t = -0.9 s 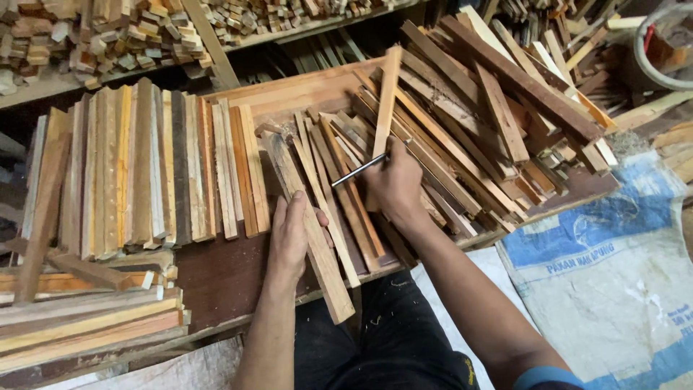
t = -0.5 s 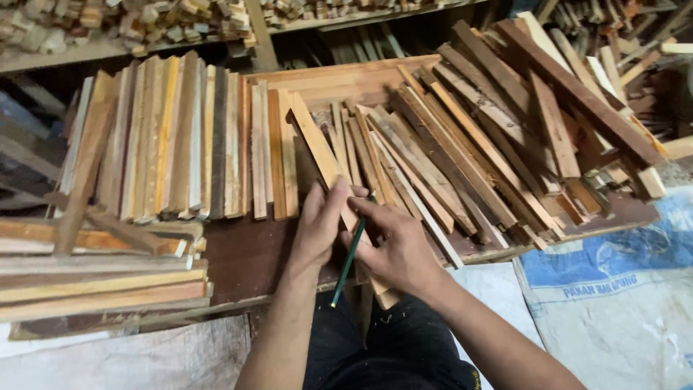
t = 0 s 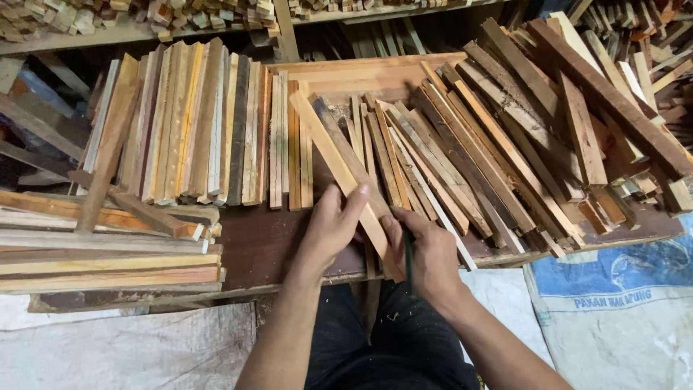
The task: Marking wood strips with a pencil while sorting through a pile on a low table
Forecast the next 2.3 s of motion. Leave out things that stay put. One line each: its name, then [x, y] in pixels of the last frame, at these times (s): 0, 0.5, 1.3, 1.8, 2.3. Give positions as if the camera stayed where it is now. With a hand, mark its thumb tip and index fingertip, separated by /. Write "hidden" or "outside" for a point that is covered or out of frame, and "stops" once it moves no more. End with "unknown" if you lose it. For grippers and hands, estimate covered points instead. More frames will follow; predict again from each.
wide wood slat with dark stain: [358, 173] [360, 161] [325, 180] [324, 181] [321, 187]
light orange wood strip: [345, 182] [316, 166] [330, 162] [330, 164] [329, 168]
green pencil: [408, 258] [412, 256] [397, 256] [398, 259] [460, 241]
left hand: [358, 195]/[349, 206] [362, 197]/[354, 197] [385, 218]/[383, 181] [383, 216]/[383, 184] [392, 232]/[393, 213]
right hand: [384, 218]/[386, 209] [384, 232]/[403, 197] [377, 244]/[381, 208] [378, 247]/[382, 212] [403, 204]/[381, 196]

